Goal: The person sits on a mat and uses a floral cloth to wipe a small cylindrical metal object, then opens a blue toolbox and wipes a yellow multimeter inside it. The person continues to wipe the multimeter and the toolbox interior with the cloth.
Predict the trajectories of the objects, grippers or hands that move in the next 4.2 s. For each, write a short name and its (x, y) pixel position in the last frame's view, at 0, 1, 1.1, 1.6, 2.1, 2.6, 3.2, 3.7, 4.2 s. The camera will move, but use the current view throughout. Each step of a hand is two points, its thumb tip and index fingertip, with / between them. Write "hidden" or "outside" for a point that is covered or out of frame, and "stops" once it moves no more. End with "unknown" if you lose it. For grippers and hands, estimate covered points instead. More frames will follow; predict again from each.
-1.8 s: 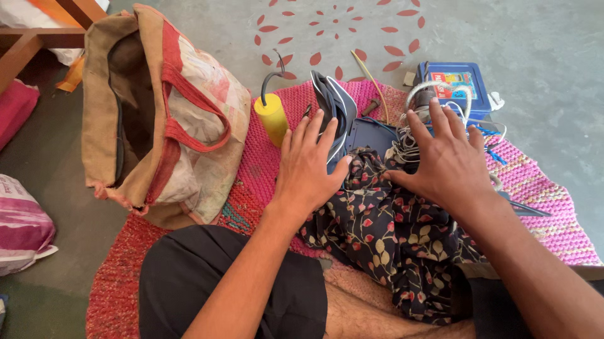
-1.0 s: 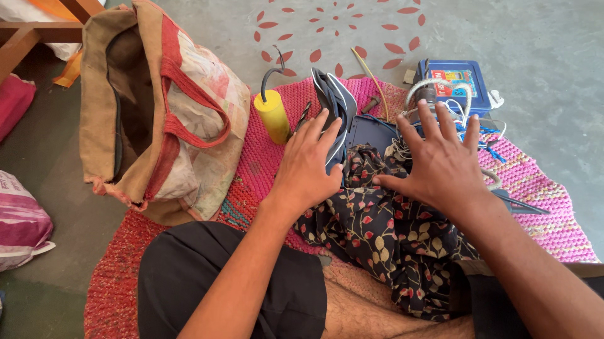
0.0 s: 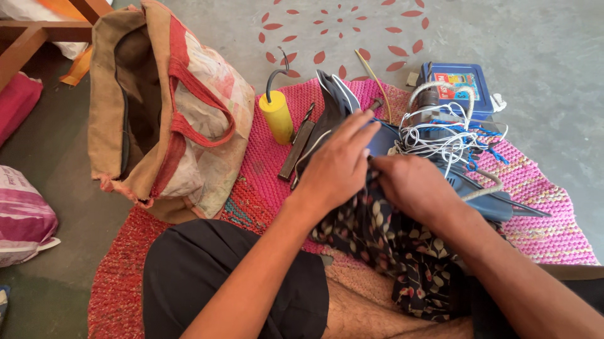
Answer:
black floral cloth: (396, 235) (430, 191) (430, 191) (429, 196) (429, 202) (428, 215) (428, 215) (426, 211) (424, 198)
small metal cylinder: hidden hidden hidden hidden hidden (337, 215) (337, 215) (344, 194) (350, 172)
blue power drill with tangled cords: (445, 151) (445, 151) (445, 151) (445, 151) (413, 112) (386, 142) (382, 137) (383, 121) (383, 121)
left hand: (365, 151)/(376, 122) (390, 136)/(409, 142) (401, 132)/(412, 146) (387, 151)/(394, 143) (409, 162)/(398, 146) (381, 125)/(385, 131) (376, 156)/(364, 164) (337, 211)/(339, 200) (357, 173)/(356, 176)
right hand: (383, 176)/(379, 170) (451, 123)/(469, 124) (437, 129)/(474, 115) (440, 141)/(465, 120) (443, 148)/(454, 128) (433, 176)/(422, 147) (437, 164)/(429, 140) (445, 151)/(448, 132) (466, 119)/(459, 102)

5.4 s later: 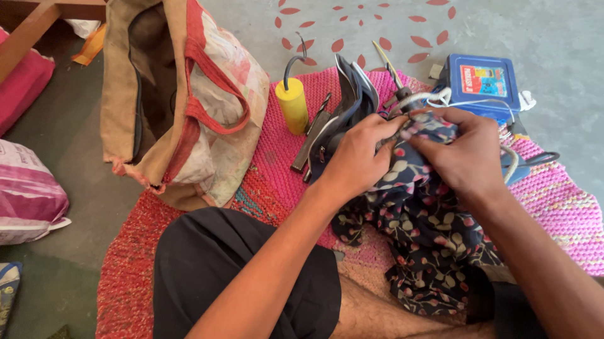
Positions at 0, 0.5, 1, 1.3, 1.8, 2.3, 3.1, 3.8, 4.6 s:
black floral cloth: (425, 212) (434, 204) (433, 207) (427, 211) (429, 209) (429, 216) (423, 213) (426, 199) (426, 209)
small metal cylinder: (392, 137) (399, 135) (403, 144) (396, 140) (399, 139) (385, 135) (381, 137) (385, 129) (399, 126)
left hand: (391, 144)/(406, 116) (397, 146)/(406, 121) (398, 154)/(410, 133) (387, 149)/(401, 127) (392, 150)/(406, 128) (384, 143)/(391, 123) (378, 147)/(391, 123) (387, 140)/(391, 115) (397, 141)/(397, 104)
right hand: (409, 134)/(414, 119) (427, 117)/(424, 117) (424, 142)/(419, 132) (416, 150)/(410, 136) (421, 142)/(418, 131) (406, 146)/(404, 132) (403, 150)/(405, 144) (425, 124)/(422, 117) (411, 129)/(420, 115)

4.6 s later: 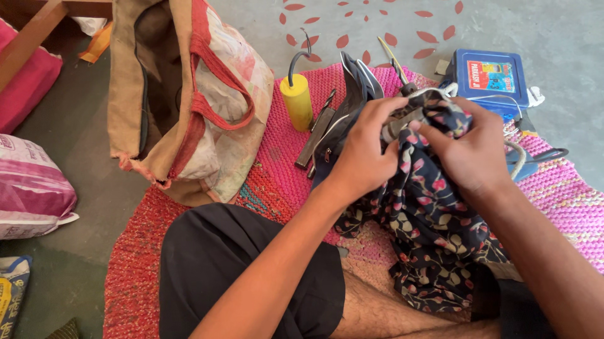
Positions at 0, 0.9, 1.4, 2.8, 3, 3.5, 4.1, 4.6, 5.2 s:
small metal cylinder: (402, 123) (400, 120) (396, 122) (395, 121) (398, 125) (405, 119) (411, 120) (409, 111) (416, 124)
left hand: (400, 138)/(400, 101) (403, 125)/(394, 112) (391, 106)/(374, 135) (396, 116)/(391, 124) (388, 106)/(378, 128) (403, 116)/(396, 107) (401, 118)/(398, 105) (406, 126)/(397, 103) (392, 122)/(397, 128)
right hand: (414, 126)/(423, 112) (413, 127)/(414, 113) (402, 136)/(403, 126) (403, 127)/(400, 115) (398, 135)/(399, 114) (408, 123)/(401, 115) (405, 132)/(407, 122) (439, 96)/(415, 105) (411, 137)/(406, 117)

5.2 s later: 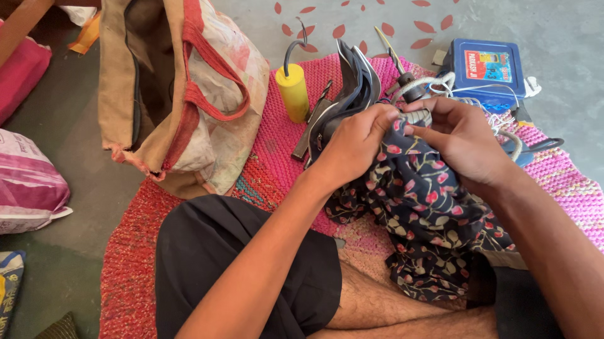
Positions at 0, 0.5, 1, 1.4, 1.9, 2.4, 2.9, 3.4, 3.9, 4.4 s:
small metal cylinder: (413, 118) (410, 111) (412, 113) (415, 116) (408, 112) (414, 119) (409, 124) (381, 103) (393, 110) (388, 119)
left hand: (390, 116)/(394, 122) (394, 124)/(401, 88) (392, 103)/(396, 97) (396, 108)/(395, 100) (393, 121)/(399, 87) (398, 112)/(392, 112) (392, 138)/(408, 108) (397, 111)/(379, 87) (399, 109)/(382, 107) (397, 117)/(386, 113)
right hand: (409, 131)/(403, 111) (411, 122)/(404, 115) (409, 125)/(404, 114) (411, 120)/(405, 108) (408, 146)/(403, 103) (405, 142)/(401, 111) (407, 143)/(405, 118) (421, 118)/(417, 98) (405, 128)/(408, 100) (409, 139)/(405, 89)

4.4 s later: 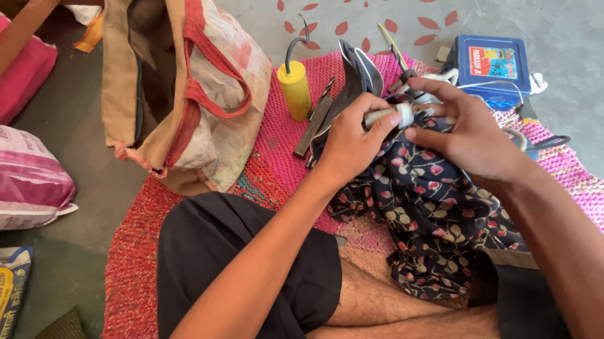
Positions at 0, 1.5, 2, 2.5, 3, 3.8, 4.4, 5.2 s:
black floral cloth: (427, 200) (432, 206) (428, 186) (423, 184) (413, 190) (446, 186) (437, 208) (448, 191)
small metal cylinder: (388, 117) (416, 119) (302, 80) (306, 120) (292, 124) (270, 130) stops
blue power drill with tangled cords: (413, 83) (413, 83) (413, 83) (413, 83) (413, 83) (413, 83) (417, 105) (431, 98)
left hand: (397, 115)/(386, 111) (417, 126)/(415, 103) (302, 82)/(296, 66) (310, 119)/(300, 114) (310, 118)/(296, 114) (416, 145)/(427, 117) (411, 141)/(411, 117) (432, 154)/(433, 112)
right hand: (409, 138)/(405, 87) (435, 124)/(427, 100) (472, 112)/(449, 106) (456, 107)/(440, 104) (411, 156)/(408, 108) (502, 85)/(496, 87) (432, 138)/(460, 109) (488, 90)/(527, 67)

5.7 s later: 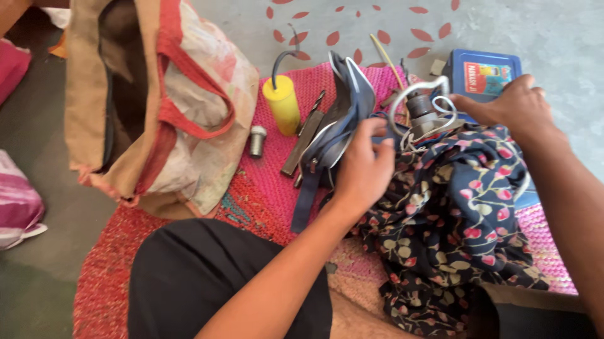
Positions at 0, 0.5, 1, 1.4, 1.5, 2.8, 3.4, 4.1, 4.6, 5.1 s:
blue plastic toolbox with label: (485, 79) (482, 76) (490, 28) (361, 137) (354, 142) (333, 166) (338, 174) (362, 173) stops
left hand: (392, 141)/(388, 125) (372, 125)/(367, 110) (370, 105)/(358, 90) (322, 92)/(330, 90) (335, 111)/(331, 104) (348, 178)/(317, 108) (355, 184)/(335, 92) (364, 196)/(349, 96) (362, 196)/(354, 98) (359, 193)/(351, 98)
right hand: (452, 105)/(528, 87) (441, 102)/(518, 75) (473, 50)/(528, 7) (359, 164)/(401, 91) (353, 177)/(392, 101) (347, 188)/(372, 112) (367, 191)/(372, 116) (396, 117)/(393, 99) (398, 117)/(397, 95) (397, 117)/(399, 92)

